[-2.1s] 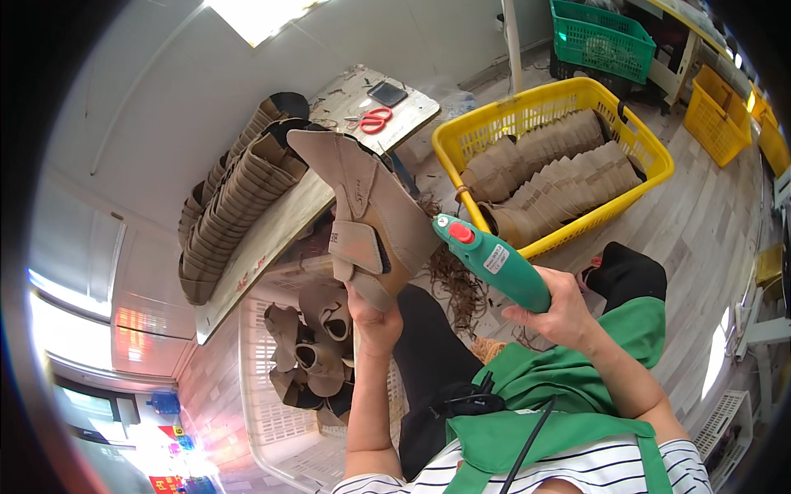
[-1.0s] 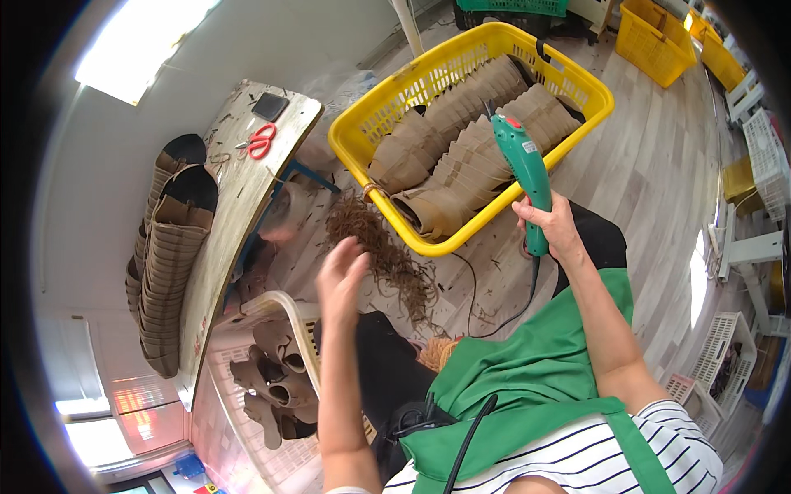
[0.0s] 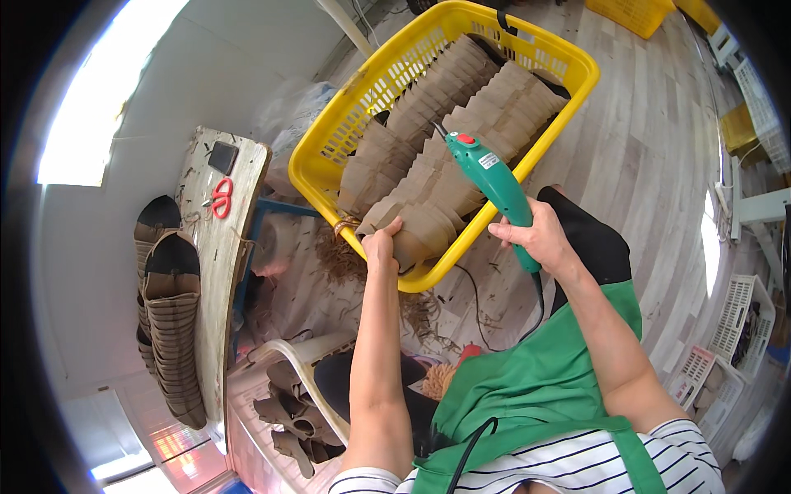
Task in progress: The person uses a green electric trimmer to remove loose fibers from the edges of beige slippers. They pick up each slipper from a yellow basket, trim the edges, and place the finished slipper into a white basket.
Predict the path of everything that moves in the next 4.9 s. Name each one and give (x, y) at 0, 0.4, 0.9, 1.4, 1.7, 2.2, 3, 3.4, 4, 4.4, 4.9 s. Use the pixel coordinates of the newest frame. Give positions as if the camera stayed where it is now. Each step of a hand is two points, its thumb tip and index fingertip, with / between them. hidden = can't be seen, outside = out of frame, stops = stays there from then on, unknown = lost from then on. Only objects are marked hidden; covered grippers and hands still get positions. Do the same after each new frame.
green electric trimmer: (493, 180) (495, 189) (434, 312) (415, 358) (400, 386) (384, 386) (360, 388) (322, 357) (384, 331) (401, 312) (390, 379)
stack of three beige slippers: (413, 227) (348, 275) (265, 358) (271, 382) (268, 387) (264, 391) (263, 378) (283, 382) (237, 427) (220, 470) (243, 415)
left hand: (401, 218)/(390, 219) (325, 277)/(319, 258) (219, 373)/(223, 354) (228, 392)/(231, 374) (230, 399)/(234, 374) (296, 429)/(260, 396) (330, 422)/(317, 409) (345, 422)/(324, 412) (240, 421)/(232, 414) (216, 471)/(214, 475) (212, 426)/(210, 414)
right hand: (493, 227)/(499, 221) (495, 231)/(502, 224) (476, 322)/(478, 312) (467, 356)/(460, 352) (454, 382)/(445, 381) (422, 420)/(420, 399) (400, 443)/(396, 405) (363, 419)/(376, 384) (415, 386)/(424, 364) (433, 368)/(441, 351) (445, 382)/(434, 378)

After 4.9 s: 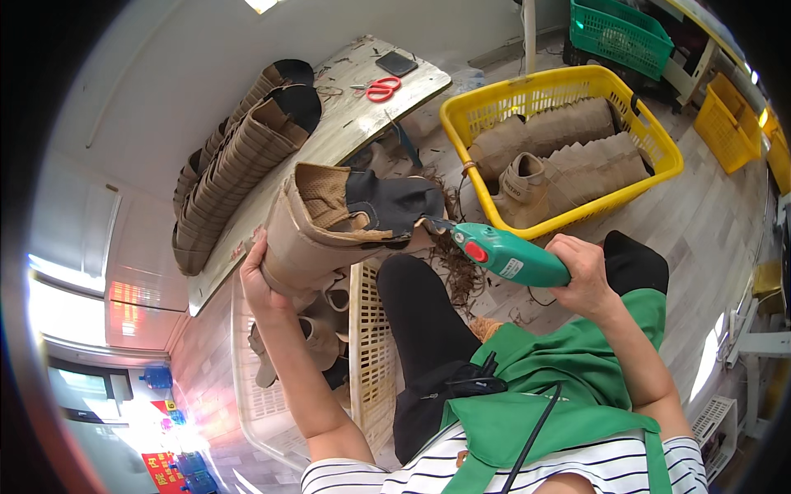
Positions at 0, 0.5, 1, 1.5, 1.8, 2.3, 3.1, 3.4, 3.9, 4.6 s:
green electric trimmer: (510, 257) (505, 266) (490, 269) (503, 244) (501, 243) (505, 223) (542, 200) (541, 207) (497, 256) (493, 277)
stack of three beige slippers: (331, 230) (368, 222) (378, 203) (371, 208) (366, 213) (388, 216) (266, 271) (239, 316) (271, 261) (350, 233)
left hand: (259, 236)/(267, 224) (295, 220)/(308, 208) (329, 243)/(325, 219) (382, 263)/(339, 232) (386, 282)/(365, 264) (407, 302)/(412, 279) (252, 268)/(240, 271) (201, 311)/(197, 323) (212, 269)/(219, 255) (288, 226)/(299, 214)
right hand: (549, 278)/(555, 260) (545, 280)/(550, 264) (516, 304)/(533, 283) (506, 303)/(519, 276) (509, 303)/(518, 271) (511, 290)/(519, 261) (539, 256)/(545, 243) (538, 258)/(544, 244) (523, 289)/(537, 270) (534, 296)/(540, 277)

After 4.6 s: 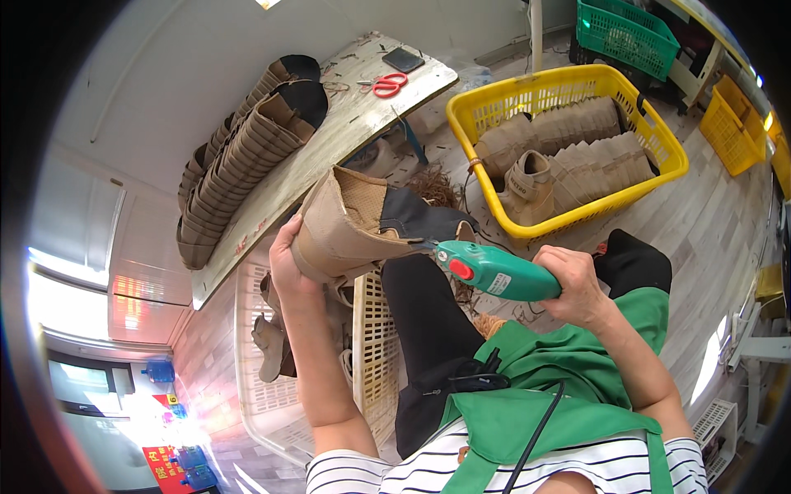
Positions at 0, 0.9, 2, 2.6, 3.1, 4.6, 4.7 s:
green electric trimmer: (498, 273) (501, 256) (544, 181) (611, 189) (598, 187) (522, 257) (524, 254)
stack of three beige slippers: (356, 227) (367, 209) (324, 248) hidden hidden hidden hidden
beige slipper: (528, 186) (528, 186) (528, 186) (576, 160) (566, 159) (471, 160) (471, 160)
left hand: (293, 220)/(305, 208) (388, 263)/(362, 228) (343, 308)/(320, 283) (540, 186)/(525, 168) (515, 178)/(507, 176) (396, 241)/(371, 196) (399, 245)/(371, 198)
right hand: (538, 292)/(545, 274) (516, 308)/(523, 278) (536, 237)/(546, 227) (598, 213)/(602, 216) (591, 217)/(597, 215) (537, 292)/(552, 276) (535, 293)/(552, 277)

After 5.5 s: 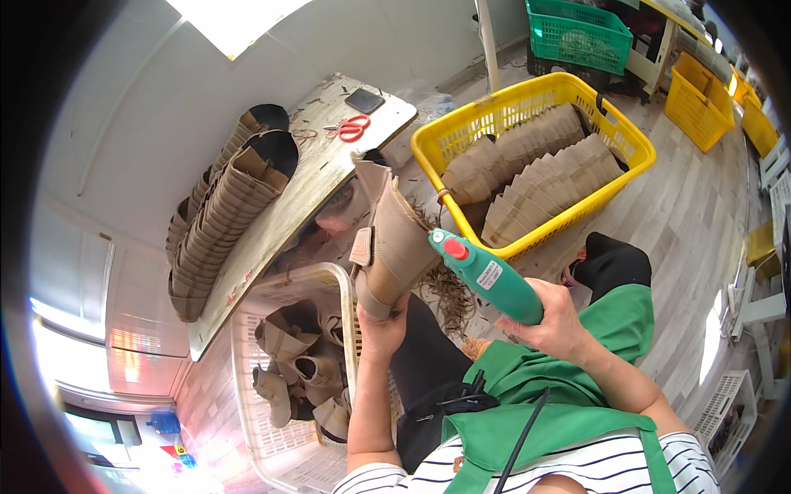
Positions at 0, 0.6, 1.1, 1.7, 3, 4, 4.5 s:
green electric trimmer: (489, 277) (489, 271) (477, 229) (577, 182) (587, 178) (478, 205) (530, 242)
stack of four beige slippers: (509, 219) (509, 219) (509, 219) (509, 219) (495, 186) (452, 270) (363, 255)
left hand: (405, 297)/(393, 272) (389, 308)/(393, 285) (411, 312)/(404, 282) (406, 280)/(389, 261) (459, 176)/(458, 173) (397, 288)/(403, 251) (292, 306)/(302, 279)
right hand: (499, 325)/(512, 302) (499, 327)/(504, 299) (485, 287)/(496, 265) (563, 210)/(570, 214) (577, 206)/(581, 209) (503, 255)/(505, 233) (563, 247)/(567, 237)

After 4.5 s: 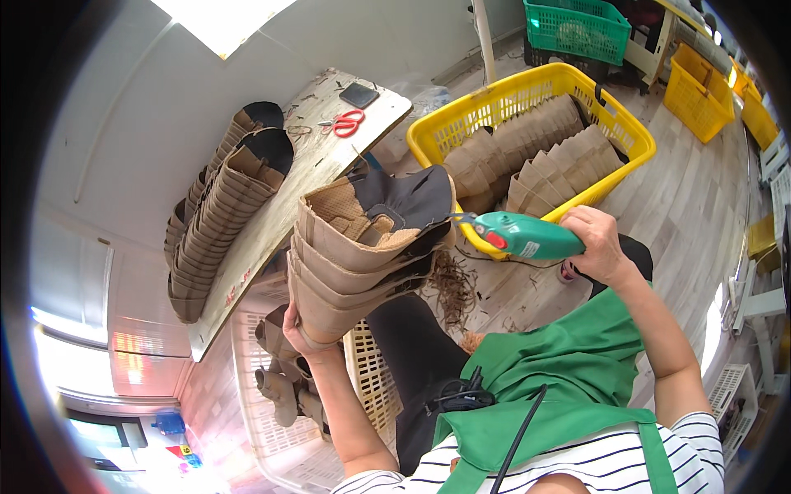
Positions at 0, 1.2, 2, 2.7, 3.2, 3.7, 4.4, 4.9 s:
green electric trimmer: (528, 237) (510, 259) (482, 274) (480, 242) (487, 230) (459, 182) (518, 198) (477, 266)
stack of four beige slippers: (358, 253) (361, 262) (352, 246) (348, 242) (356, 242) (380, 249) (236, 374) (279, 308)
left hand: (289, 306)/(298, 279) (284, 311)/(292, 283) (318, 324)/(307, 284) (375, 325)/(346, 298) (387, 326)/(385, 311) (405, 332)/(414, 312) (240, 387)/(224, 386) (223, 345)/(230, 327)
right hand: (562, 242)/(567, 232) (551, 256)/(549, 243) (512, 301)/(522, 280) (494, 296)/(505, 266) (500, 288)/(511, 259) (472, 231)/(485, 216) (519, 246)/(527, 234) (515, 278)/(517, 263)

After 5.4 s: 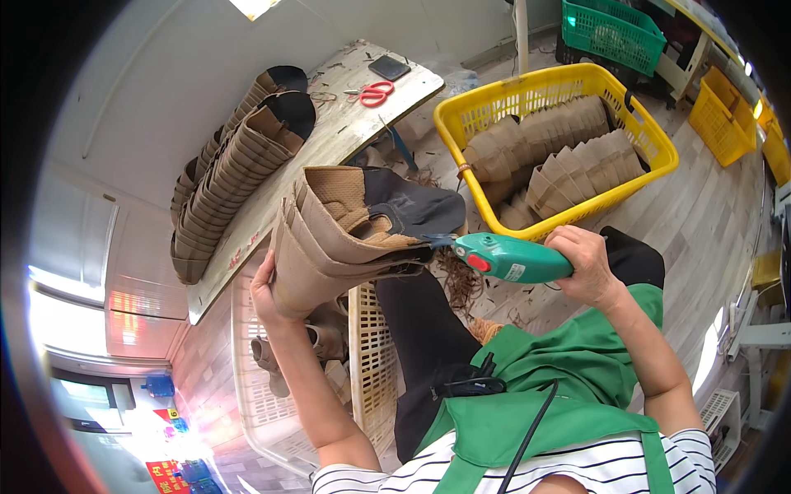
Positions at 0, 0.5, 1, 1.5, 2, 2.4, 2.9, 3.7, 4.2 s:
green electric trimmer: (513, 259) (497, 269) (498, 244) (500, 243) (502, 212) (513, 177) (528, 210) (500, 265) (504, 258)
stack of four beige slippers: (349, 240) (362, 236) (372, 225) (366, 213) (390, 222) (363, 250) (234, 326) (352, 241) (356, 223)
left hand: (268, 256)/(280, 238) (289, 252)/(302, 235) (352, 283)/(330, 242) (384, 294)/(360, 273) (395, 324)/(399, 302) (363, 305)/(339, 286) (217, 345)/(218, 336) (283, 254)/(295, 240) (309, 268)/(306, 237)
right hand: (551, 269)/(555, 253) (537, 279)/(542, 265) (508, 299)/(520, 272) (511, 301)/(521, 273) (509, 274)/(523, 258) (514, 233)/(525, 224) (535, 262)/(543, 243) (541, 278)/(545, 261) (526, 298)/(538, 274)

